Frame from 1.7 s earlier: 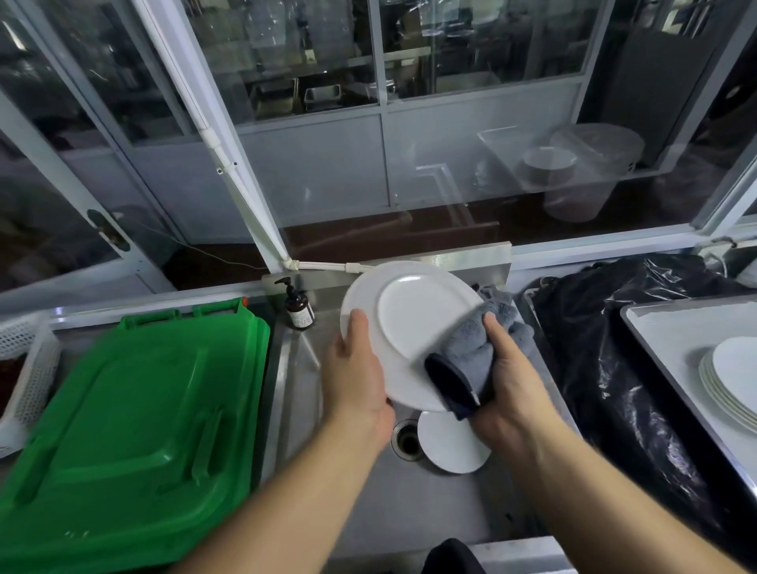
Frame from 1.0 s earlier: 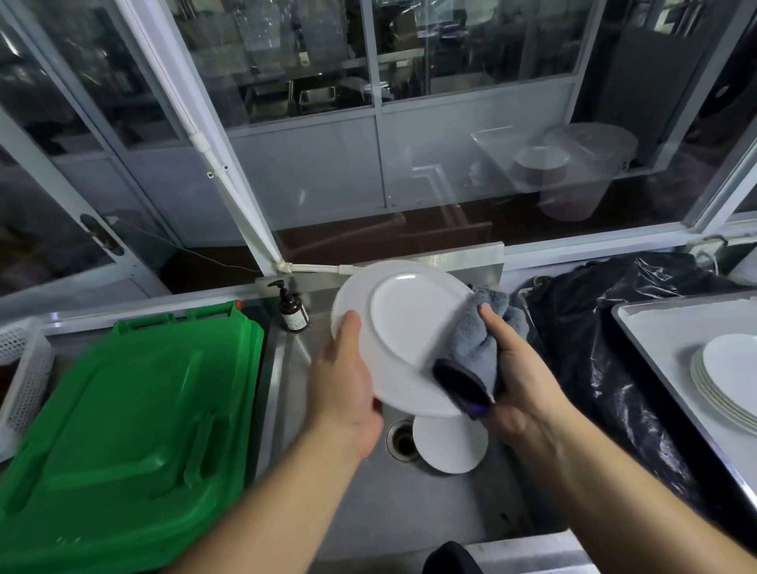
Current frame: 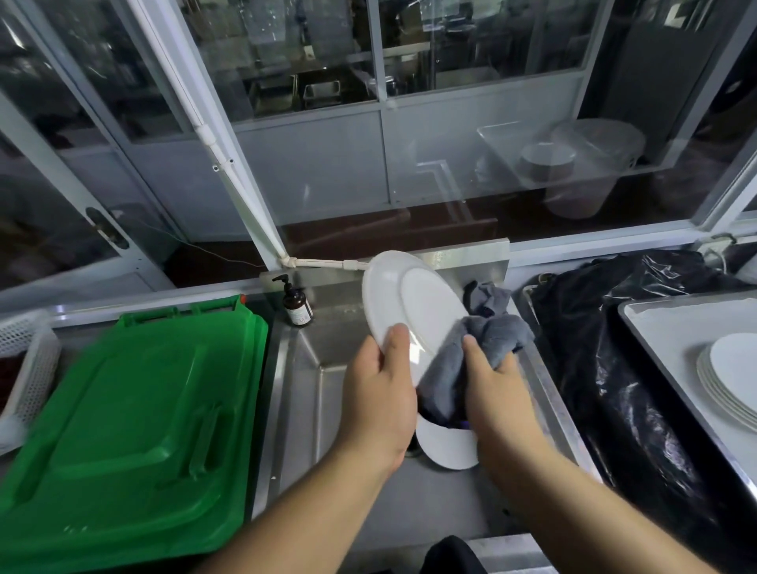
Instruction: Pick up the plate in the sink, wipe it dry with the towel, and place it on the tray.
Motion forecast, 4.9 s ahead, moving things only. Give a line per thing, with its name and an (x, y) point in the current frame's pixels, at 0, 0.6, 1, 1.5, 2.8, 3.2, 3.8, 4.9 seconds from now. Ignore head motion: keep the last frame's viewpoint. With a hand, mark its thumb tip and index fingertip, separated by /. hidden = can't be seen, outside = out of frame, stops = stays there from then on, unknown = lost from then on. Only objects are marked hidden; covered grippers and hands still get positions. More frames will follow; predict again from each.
white round plate: (420, 325) (450, 381) (425, 339) (453, 345) (562, 489) outside hidden outside
gray towel: (464, 365) (447, 325) (453, 359) (509, 374) outside outside hidden outside
left hand: (402, 326)/(418, 320) (423, 356)/(427, 390) (429, 374)/(410, 416) (450, 400)/(465, 355) (474, 423)/(500, 423) (743, 537)/outside outside outside
right hand: (469, 332)/(473, 319) (425, 289)/(429, 306) (440, 341)/(430, 345) (506, 288)/(463, 316) (665, 555)/(669, 547) outside unknown

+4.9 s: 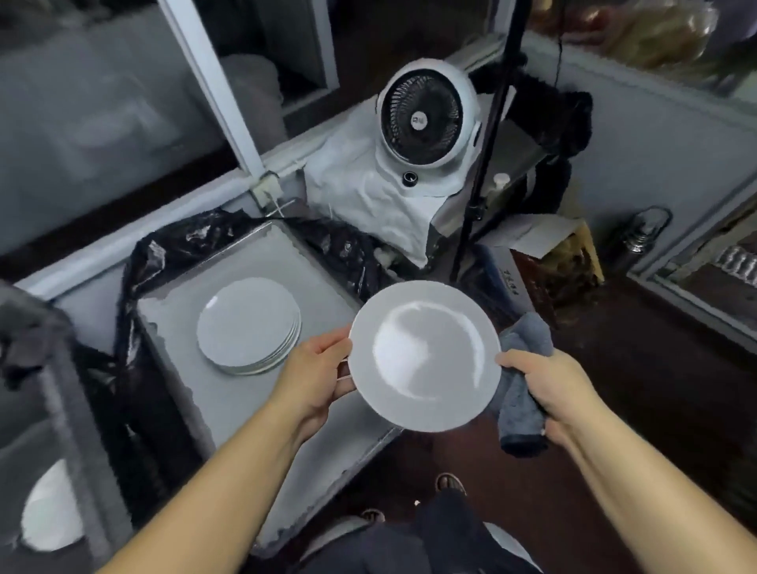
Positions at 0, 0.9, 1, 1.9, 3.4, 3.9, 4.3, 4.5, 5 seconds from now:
white round plate: (425, 355) (265, 340) (259, 335) (247, 323) (249, 317) (249, 317) hidden hidden hidden
gray towel: (523, 385) (325, 307) (318, 304) (302, 296) (293, 457) outside outside outside outside
left hand: (354, 347)/(368, 330) (206, 376)/(213, 356) (201, 372)/(210, 352) (186, 357)/(191, 351) outside outside outside outside outside
right hand: (499, 357)/(501, 351) (302, 302)/(314, 302) (295, 297)/(307, 297) (282, 288)/(293, 288) (293, 461)/(290, 455) outside outside outside outside

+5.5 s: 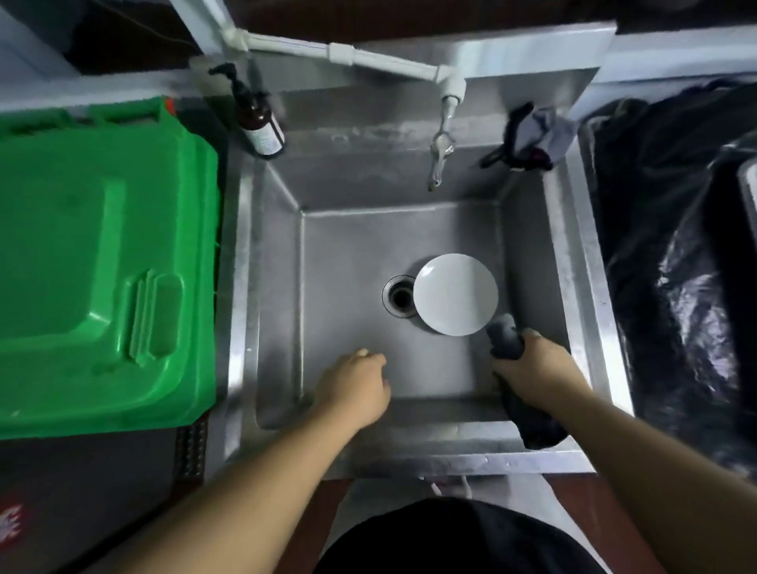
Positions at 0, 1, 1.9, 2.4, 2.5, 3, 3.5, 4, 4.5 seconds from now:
gray towel: (520, 381) (496, 347) (488, 345) (507, 286) (483, 277) (513, 260) (559, 200) (443, 146) (518, 178)
white round plate: (455, 293) (456, 292) (432, 301) (432, 290) (441, 277) (567, 267) (471, 158) (473, 230) (385, 202)
left hand: (383, 375)/(382, 360) (419, 313)/(425, 309) (413, 314)/(411, 305) (401, 321)/(404, 291) (414, 321)/(405, 266) (506, 358)/(499, 271) (457, 278)/(458, 173) (413, 320)/(413, 222) (339, 348)/(312, 205)
right hand: (495, 356)/(511, 348) (496, 324)/(507, 326) (492, 319)/(493, 319) (490, 266)/(493, 237) (462, 277)/(453, 241) (462, 321)/(429, 219) (518, 144)/(533, 69) (382, 163)/(370, 27) (507, 60)/(513, 57)

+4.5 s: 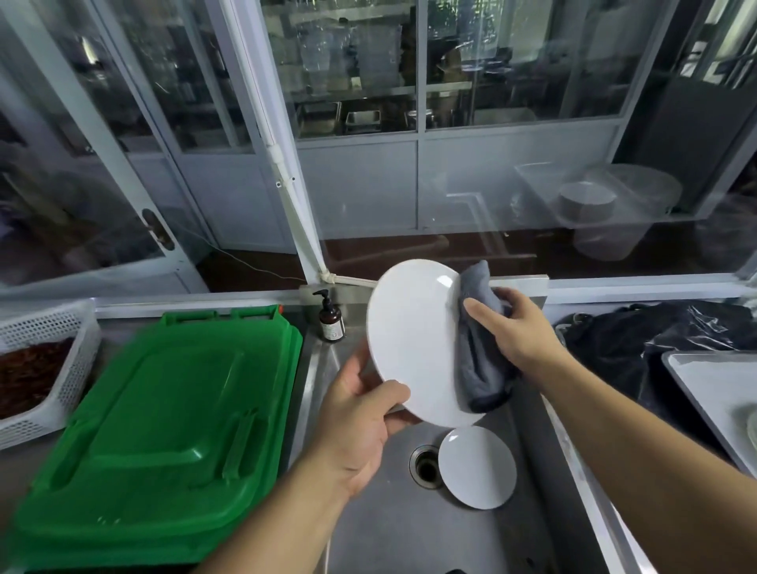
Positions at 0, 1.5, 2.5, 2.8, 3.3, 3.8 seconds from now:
gray towel: (484, 340) (497, 383) (484, 399) (511, 379) (490, 390) (497, 378)
white round plate: (428, 343) (451, 348) (451, 332) (447, 355) (449, 336) (440, 348)
left hand: (412, 397)/(405, 340) (410, 320)/(430, 340) (446, 350)/(448, 342) (402, 296)/(425, 308) (438, 342)/(445, 328) (381, 318)/(410, 326)
right hand: (469, 298)/(475, 296) (493, 339)/(481, 351) (476, 355)/(454, 364) (496, 342)/(491, 347) (481, 350)/(469, 358) (488, 343)/(489, 348)

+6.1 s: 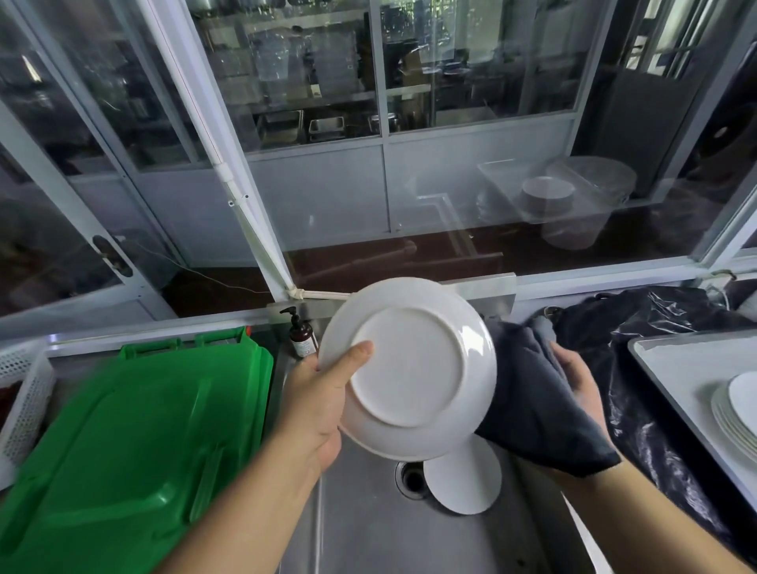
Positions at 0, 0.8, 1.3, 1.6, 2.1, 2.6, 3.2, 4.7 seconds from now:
gray towel: (538, 396) (487, 381) (501, 395) (480, 381) (506, 391) (483, 396) (475, 401) (492, 401)
white round plate: (408, 368) (411, 374) (416, 383) (412, 356) (427, 383) (418, 359) (422, 353) (435, 362)
left hand: (373, 347)/(362, 346) (389, 360)/(372, 335) (379, 349)/(379, 334) (385, 341)/(374, 326) (397, 356)/(397, 339) (414, 370)/(397, 350) (417, 365)/(394, 343) (424, 378)/(432, 374)
right hand: (538, 344)/(520, 340) (481, 336)/(463, 338) (480, 352)/(461, 354) (474, 330)/(445, 335) (488, 342)/(463, 348) (475, 348)/(450, 350) (479, 349)/(450, 352) (494, 348)/(470, 352)

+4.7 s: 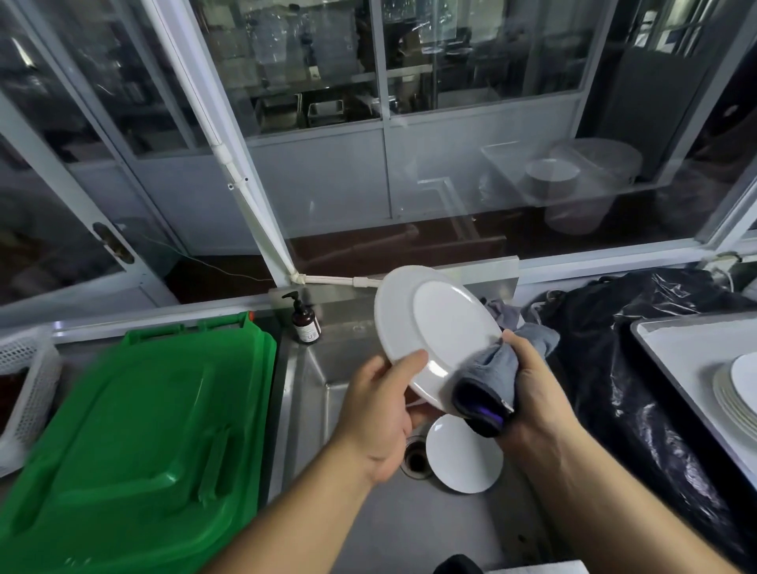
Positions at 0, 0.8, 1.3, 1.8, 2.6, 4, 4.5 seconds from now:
gray towel: (494, 379) (452, 376) (482, 327) (461, 380) (553, 384) outside hidden
white round plate: (438, 341) (424, 373) (446, 353) (428, 340) (473, 346) outside outside
left hand: (427, 355)/(435, 352) (443, 382)/(464, 383) (443, 381)/(450, 383) (433, 382)/(429, 405) (441, 410)/(457, 374) (609, 512)/(647, 522) outside
right hand: (497, 327)/(473, 332) (417, 348)/(408, 307) (456, 271)/(452, 280) (452, 333)/(447, 339) (521, 340)/(507, 319) outside unknown

